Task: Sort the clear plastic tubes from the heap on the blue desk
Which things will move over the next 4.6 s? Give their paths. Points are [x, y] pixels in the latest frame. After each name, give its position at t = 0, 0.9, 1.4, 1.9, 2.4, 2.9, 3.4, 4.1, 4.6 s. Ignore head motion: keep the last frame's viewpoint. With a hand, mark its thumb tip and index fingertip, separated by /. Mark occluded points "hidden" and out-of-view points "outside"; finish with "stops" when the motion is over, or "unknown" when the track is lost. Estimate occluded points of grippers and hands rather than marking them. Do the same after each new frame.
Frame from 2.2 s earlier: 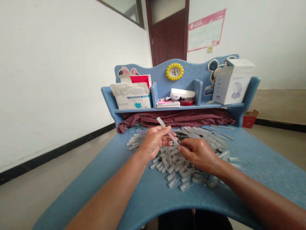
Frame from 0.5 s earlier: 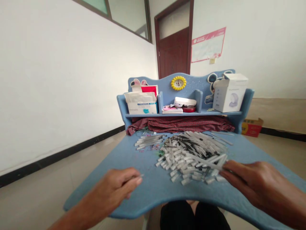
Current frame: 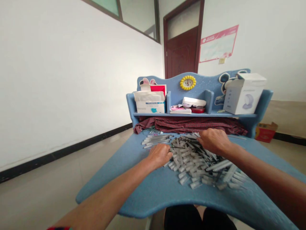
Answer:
clear plastic tube: [152, 156] [158, 138] hidden hidden hidden hidden hidden hidden hidden
clear plastic tube: hidden hidden [190, 146] [193, 135] [190, 133] [191, 135] [190, 137] [191, 138] [192, 141]
left hand: [170, 153]/[168, 157] [155, 145]/[155, 148] [180, 150]/[180, 151] [185, 138]/[185, 140] [182, 137]/[183, 138] [181, 139]/[182, 141] [182, 140]/[183, 142] [183, 141]/[183, 143] [185, 143]/[183, 146]
right hand: [199, 137]/[204, 140] [205, 147]/[211, 150] [202, 140]/[209, 150] [203, 135]/[205, 136] [199, 130]/[201, 134] [199, 133]/[200, 134] [200, 132]/[203, 138] [200, 135]/[205, 140] [203, 141]/[205, 141]

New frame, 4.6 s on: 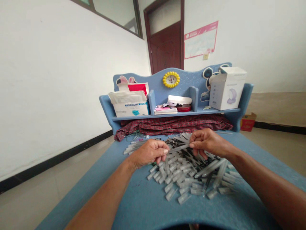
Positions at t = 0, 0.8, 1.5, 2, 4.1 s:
clear plastic tube: [178, 149] [174, 145] [176, 145] [176, 146] [117, 146]
left hand: [170, 152]/[169, 155] [169, 150]/[166, 153] [169, 150]/[167, 153] [167, 150]/[165, 152] [114, 145]/[115, 147]
right hand: [189, 148]/[193, 147] [187, 136]/[187, 137] [186, 139]/[192, 146] [189, 140]/[194, 144] unknown

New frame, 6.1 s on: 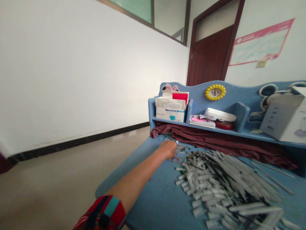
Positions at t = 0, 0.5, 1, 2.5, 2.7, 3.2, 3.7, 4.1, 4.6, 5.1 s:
clear plastic tube: hidden hidden [178, 153] [204, 154] [204, 154] [204, 154] [202, 158] [203, 158] [194, 158] [193, 157]
left hand: [172, 151]/[174, 151] [179, 157]/[177, 155] [178, 154]/[180, 154] [197, 156]/[197, 159] [197, 155]/[197, 159] [196, 156]/[197, 160] [198, 158]/[198, 162] [198, 159]/[198, 163] [196, 156]/[198, 162] [195, 156]/[196, 160]

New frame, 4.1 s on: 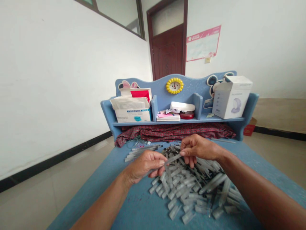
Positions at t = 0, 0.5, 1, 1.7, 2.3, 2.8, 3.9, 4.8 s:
clear plastic tube: [171, 160] [162, 164] [162, 162] [169, 165] [168, 165] [163, 161] [166, 157] [186, 201]
left hand: [166, 163]/[168, 166] [163, 161]/[167, 166] [163, 160]/[166, 163] [167, 166]/[170, 168] [166, 165]/[168, 166] [161, 160]/[164, 161] [161, 160]/[164, 160] [173, 215]/[172, 218]
right hand: [179, 155]/[184, 156] [180, 154]/[182, 151] [187, 143]/[187, 148] [180, 156]/[187, 162] [181, 158]/[188, 160] [186, 148]/[191, 152] [179, 157]/[182, 160] [215, 208]/[226, 210]

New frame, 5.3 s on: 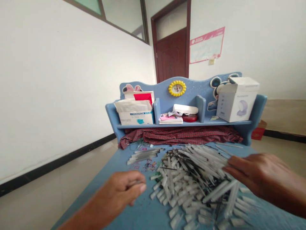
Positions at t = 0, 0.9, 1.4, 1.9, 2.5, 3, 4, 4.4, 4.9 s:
clear plastic tube: [135, 183] [149, 155] hidden hidden hidden hidden hidden hidden hidden
left hand: [143, 186]/[141, 195] [145, 161]/[148, 163] [152, 161]/[154, 161] [165, 165]/[168, 166] [166, 165]/[168, 169] [166, 167]/[168, 171] [166, 164]/[168, 169] [167, 165]/[168, 170] [168, 169]/[169, 174]
right hand: [230, 174]/[240, 179] [188, 148]/[195, 151] [180, 152]/[186, 154] [175, 154]/[180, 163] [177, 158]/[178, 158] [176, 159]/[180, 163] [176, 160]/[178, 158] [176, 159]/[179, 160] [181, 164]/[182, 167]

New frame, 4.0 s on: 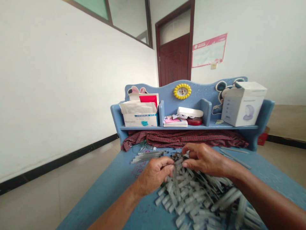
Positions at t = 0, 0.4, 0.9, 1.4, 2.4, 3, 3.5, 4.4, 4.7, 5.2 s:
clear plastic tube: [177, 163] [177, 163] [179, 168] [176, 166] [180, 172] [180, 173] [158, 156] [178, 176] [178, 166] [194, 187]
left hand: [173, 167]/[175, 172] [174, 168]/[175, 173] [176, 172]/[176, 177] [174, 170]/[174, 175] [177, 176]/[178, 179] [177, 177]/[177, 179] [158, 160]/[157, 164] [180, 180]/[179, 184] [171, 170]/[169, 174] [185, 190]/[169, 206]
right hand: [184, 163]/[185, 161] [183, 162]/[187, 163] [190, 167]/[190, 170] [192, 156]/[194, 160] [188, 172]/[192, 176] [194, 171]/[201, 178] [209, 146]/[214, 152] [183, 178]/[186, 179] [189, 167]/[194, 170] [216, 194]/[228, 201]

